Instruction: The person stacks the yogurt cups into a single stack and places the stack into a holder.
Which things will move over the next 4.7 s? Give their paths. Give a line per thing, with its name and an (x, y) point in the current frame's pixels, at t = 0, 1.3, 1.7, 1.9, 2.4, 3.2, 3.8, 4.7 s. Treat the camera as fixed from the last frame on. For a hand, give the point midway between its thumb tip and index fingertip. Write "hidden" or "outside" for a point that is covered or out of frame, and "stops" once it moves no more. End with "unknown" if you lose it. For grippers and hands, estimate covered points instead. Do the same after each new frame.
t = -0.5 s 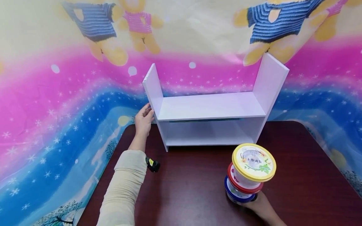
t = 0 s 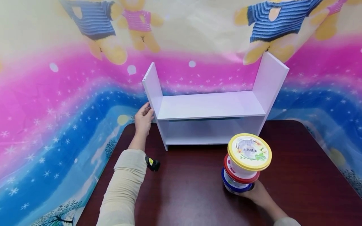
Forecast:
stack of three yogurt cups: (244, 164) (224, 125) (223, 111) (221, 105) (222, 91) (222, 73) (218, 72) (213, 73)
right hand: (240, 182) (225, 146) (222, 134) (221, 130) (221, 119) (219, 102) (218, 98) (214, 98)

